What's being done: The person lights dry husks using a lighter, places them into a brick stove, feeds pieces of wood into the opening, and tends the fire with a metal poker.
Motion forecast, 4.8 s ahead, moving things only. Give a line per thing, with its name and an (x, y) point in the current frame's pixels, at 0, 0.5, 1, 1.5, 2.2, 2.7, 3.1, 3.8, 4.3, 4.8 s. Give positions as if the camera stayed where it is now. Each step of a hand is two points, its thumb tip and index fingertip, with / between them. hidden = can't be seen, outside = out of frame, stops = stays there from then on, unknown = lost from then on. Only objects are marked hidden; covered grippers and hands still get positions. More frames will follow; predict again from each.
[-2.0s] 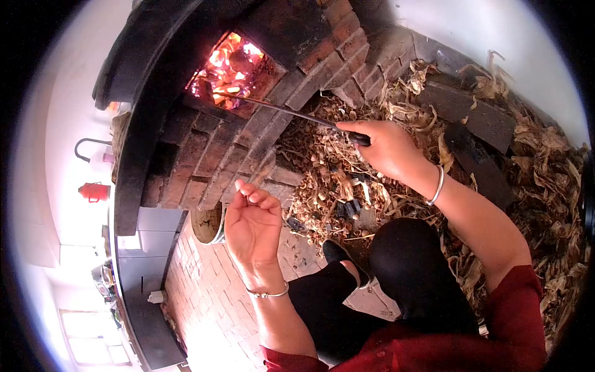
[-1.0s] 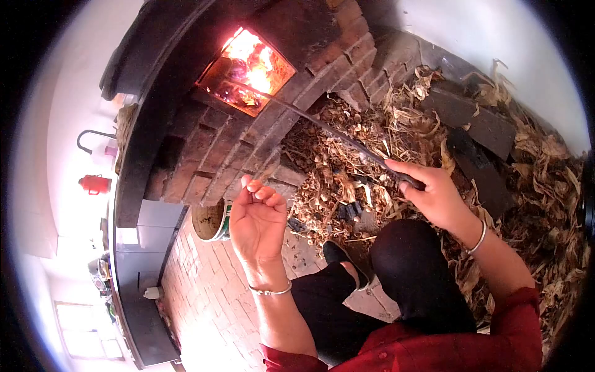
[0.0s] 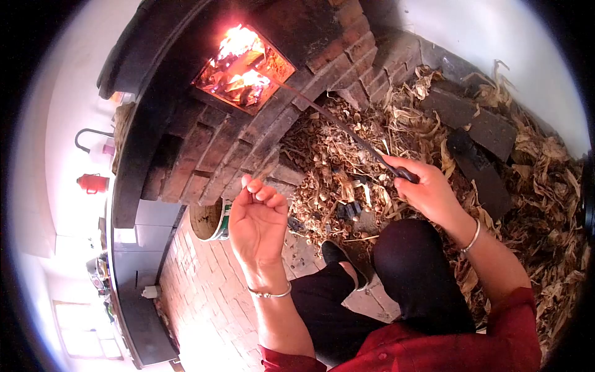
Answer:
long-handled metal fire shovel: (327, 115) (298, 93) (280, 66) (318, 89) (309, 112) (276, 87) (258, 80) (279, 76) (263, 98) (249, 88)
right hand: (399, 184)/(387, 161) (354, 143)/(343, 126) (322, 107)/(316, 91) (392, 157)/(383, 127) (387, 175)/(375, 149) (333, 128)/(320, 111) (297, 105)/(292, 98) (331, 120)/(320, 98) (324, 127)/(308, 108) (292, 108)/(284, 101)

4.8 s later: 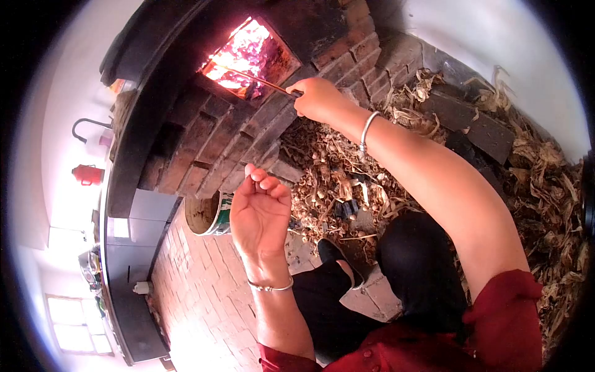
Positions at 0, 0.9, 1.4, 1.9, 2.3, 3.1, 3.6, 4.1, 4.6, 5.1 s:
long-handled metal fire shovel: (256, 79) (380, 113) (384, 142) (333, 113) (336, 103) (425, 176) (410, 205) (386, 180) (372, 171) (382, 178)
scoop of dry husk scraps: hidden hidden hidden hidden hidden hidden hidden (339, 131) (324, 128) (319, 132)
left hand: (248, 180)/(249, 168) (247, 181)/(248, 169) (244, 181)/(244, 170) (238, 186)/(237, 173) (237, 185)/(237, 173) (242, 184)/(243, 171) (239, 185)/(240, 172) (239, 196)/(240, 183) (251, 186)/(253, 173) (238, 186)/(238, 176)
right hand: (298, 101)/(290, 94) (487, 206)/(473, 176) (485, 228)/(471, 201) (419, 183)/(403, 156) (411, 169)/(398, 143) (493, 257)/(495, 237) (458, 278)/(458, 256) (426, 226)/(422, 216) (415, 217)/(412, 203) (434, 232)/(430, 217)

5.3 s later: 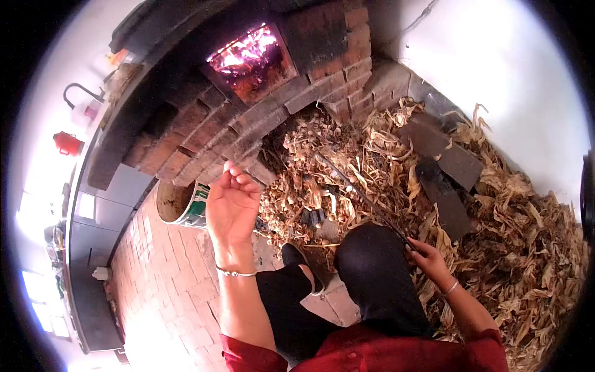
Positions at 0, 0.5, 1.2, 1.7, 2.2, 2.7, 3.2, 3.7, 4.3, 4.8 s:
long-handled metal fire shovel: (358, 190) (383, 202) (370, 155) (296, 54) (378, 128) (398, 234) (421, 281) (350, 233) (340, 226) (343, 225)
scoop of dry husk scraps: (303, 139) (300, 134) (269, 87) hidden hidden hidden hidden hidden hidden hidden
scoop of dry husk scraps: hidden hidden hidden hidden hidden hidden hidden (289, 206) (283, 194) (282, 184)
left hand: (224, 173)/(227, 164) (227, 173)/(230, 163) (225, 173)/(229, 164) (225, 171)/(230, 161) (221, 178)/(223, 167) (214, 179)/(217, 170) (213, 181)/(217, 170) (216, 181)/(222, 170) (219, 178)/(222, 168) (223, 175)/(227, 164)
right hand: (412, 254)/(409, 240) (455, 288)/(452, 267) (451, 248)/(445, 221) (328, 63)/(325, 65) (489, 232)/(477, 202) (454, 280)/(451, 266) (446, 300)/(442, 291) (405, 273)/(401, 265) (392, 262)/(385, 253) (402, 263)/(397, 254)

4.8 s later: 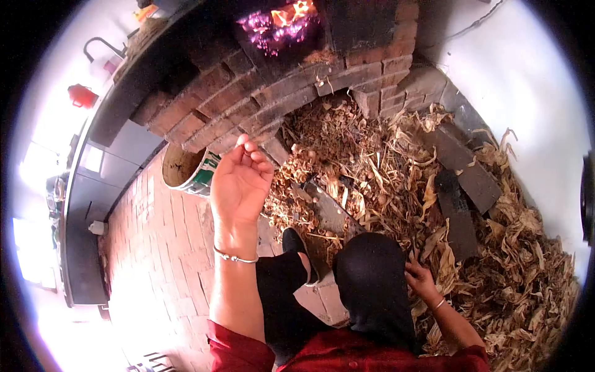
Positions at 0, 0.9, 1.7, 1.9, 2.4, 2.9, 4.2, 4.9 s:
long-handled metal fire shovel: (353, 221) (407, 191) (347, 17) (398, 55) (422, 156) (400, 100) (409, 294) (354, 205)
scoop of dry husk scraps: (297, 167) (319, 92) (316, 79) (315, 76) (312, 67) hidden hidden hidden
left hand: (237, 147)/(245, 137) (253, 143)/(258, 134) (235, 142)/(241, 131) (247, 142)/(251, 129) (259, 149)/(266, 138) (258, 143)/(265, 135) (227, 153)/(232, 142) (241, 148)/(248, 139)
right hand: (404, 273)/(401, 262) (469, 298)/(470, 278) (402, 20)/(389, 16) (501, 124)/(477, 98) (499, 278)/(497, 252) (470, 167)/(449, 142) (427, 318)/(431, 312) (391, 251)/(388, 247)

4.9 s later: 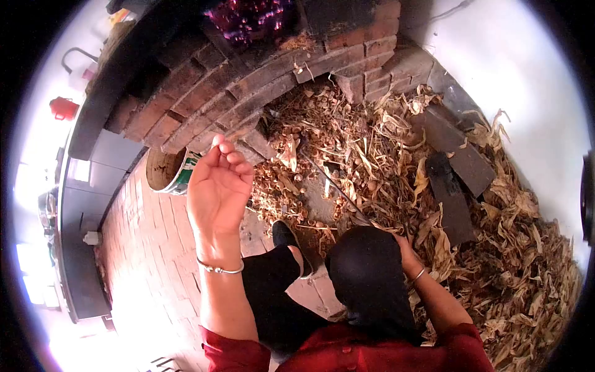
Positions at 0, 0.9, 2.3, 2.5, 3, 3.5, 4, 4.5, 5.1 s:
long-handled metal fire shovel: (342, 194) (337, 184) (392, 183) (396, 165) (350, 34) (398, 50) (364, 25) (395, 65) (365, 101)
scoop of scraps with a long corn husk: (289, 151) (288, 142) (298, 93) (294, 67) (243, 17) (243, 17) (236, 9) hidden hidden
left hand: (213, 149)/(220, 138) (212, 154)/(218, 144) (223, 145)/(229, 132) (225, 143)/(232, 130) (214, 145)/(219, 134) (228, 146)/(234, 132) (224, 153)/(228, 137) (223, 147)/(229, 131) (218, 148)/(223, 137)
right hand: (384, 241)/(380, 236) (369, 232)/(370, 227) (463, 289)/(456, 286) (475, 277)/(465, 277) (416, 62)/(407, 80) (494, 111)/(475, 113) (420, 50)/(407, 59) (484, 143)/(472, 142) (462, 198)/(462, 176)

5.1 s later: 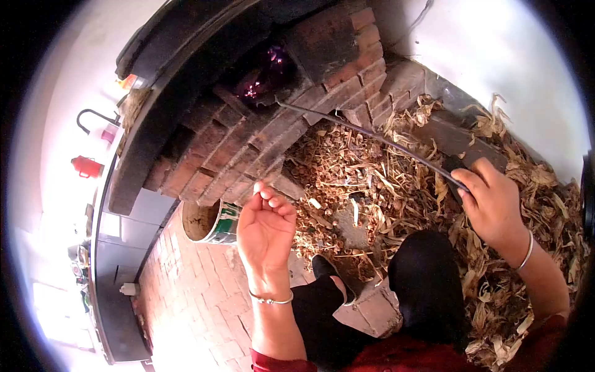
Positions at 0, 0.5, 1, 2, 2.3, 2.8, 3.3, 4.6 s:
long-handled metal fire shovel: (367, 133) (354, 149) (349, 133) (346, 117) (337, 122) (358, 127) (404, 190) (376, 257)
left hand: (255, 196)/(258, 186) (255, 201)/(254, 188) (253, 202)/(255, 188) (263, 197)/(263, 184) (262, 197)/(262, 184) (252, 200)/(253, 188) (251, 198)/(254, 187) (233, 207)/(235, 199)
right hand: (468, 192)/(462, 174) (438, 224)/(434, 211) (417, 200)/(413, 188) (416, 177)/(411, 161) (407, 166)/(389, 147) (442, 181)/(429, 159) (486, 248)/(489, 238) (474, 264)/(471, 259)

